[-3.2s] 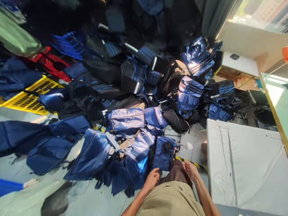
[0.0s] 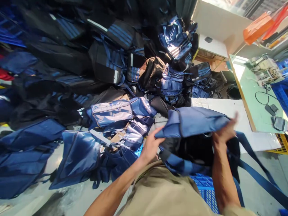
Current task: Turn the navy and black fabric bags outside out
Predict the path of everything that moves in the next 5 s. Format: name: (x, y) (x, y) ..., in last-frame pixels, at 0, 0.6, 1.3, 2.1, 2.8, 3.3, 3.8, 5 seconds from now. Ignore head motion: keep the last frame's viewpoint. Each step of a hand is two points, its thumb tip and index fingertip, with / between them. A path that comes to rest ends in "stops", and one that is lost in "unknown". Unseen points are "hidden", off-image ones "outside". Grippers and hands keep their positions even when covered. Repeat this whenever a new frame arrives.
navy and black fabric bag: (200, 141) (176, 121) (177, 115) (182, 118) (176, 116) (176, 121) (173, 126) (183, 109)
left hand: (163, 137)/(164, 126) (157, 114)/(155, 108) (165, 110)/(161, 102) (180, 127)/(167, 114) (169, 125)/(166, 116) (169, 131)/(167, 123) (166, 130)/(165, 128) (175, 118)/(177, 103)
right hand: (209, 117)/(216, 106) (186, 111)/(188, 101) (179, 108)/(179, 99) (187, 107)/(190, 108) (183, 107)/(185, 108) (185, 105)/(186, 107) (172, 102)/(174, 103) (188, 114)/(194, 120)

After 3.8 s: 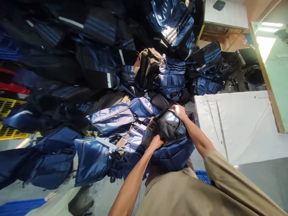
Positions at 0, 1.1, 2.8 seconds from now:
navy and black fabric bag: (170, 138) (174, 129) (166, 134)
left hand: (163, 141)/(163, 138) (169, 134)/(170, 116) (167, 144)/(165, 138)
right hand: (168, 106)/(171, 106) (183, 136)/(191, 144) unknown

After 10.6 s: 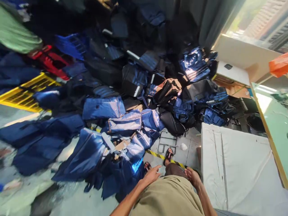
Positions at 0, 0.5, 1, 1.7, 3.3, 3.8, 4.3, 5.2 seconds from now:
navy and black fabric bag: (122, 177) (122, 177) (109, 175) (81, 200) (182, 189) (191, 197) (185, 163) (179, 147)
left hand: (158, 174)/(162, 167) (137, 177)/(135, 172) (121, 166)/(122, 167) outside outside outside (156, 157)/(147, 156) (157, 142)/(158, 137)
right hand: (187, 164)/(188, 167) (177, 166)/(180, 167) (168, 177)/(171, 179) (104, 174)/(84, 167) (231, 194)/(245, 177) (232, 202)/(247, 197) (197, 132)/(193, 129) (182, 127)/(185, 121)

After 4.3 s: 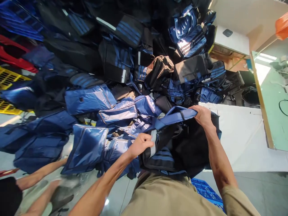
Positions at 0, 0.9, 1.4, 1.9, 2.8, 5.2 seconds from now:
navy and black fabric bag: (182, 143) (176, 127) (176, 130) (174, 125) (176, 127) hidden
left hand: (152, 143)/(142, 143) (153, 128)/(154, 122) (169, 128)/(171, 128) (171, 135)/(172, 137) (158, 144)/(157, 147) unknown
right hand: (192, 112)/(189, 109) (177, 109)/(180, 103) (184, 113)/(187, 116) (184, 117)/(184, 121) (183, 110)/(186, 116) (190, 135)/(192, 128)

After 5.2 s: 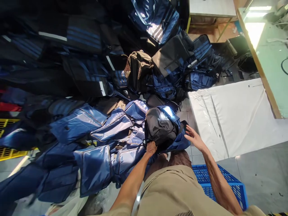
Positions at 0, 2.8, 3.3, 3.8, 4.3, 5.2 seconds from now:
navy and black fabric bag: hidden (159, 149) (167, 143) (179, 136) (172, 131) (177, 143)
right hand: (183, 135)/(185, 125) (166, 124)/(161, 117) (169, 117)/(169, 118) (180, 110)/(178, 106) (177, 133)/(179, 124) (188, 155)/(192, 158)

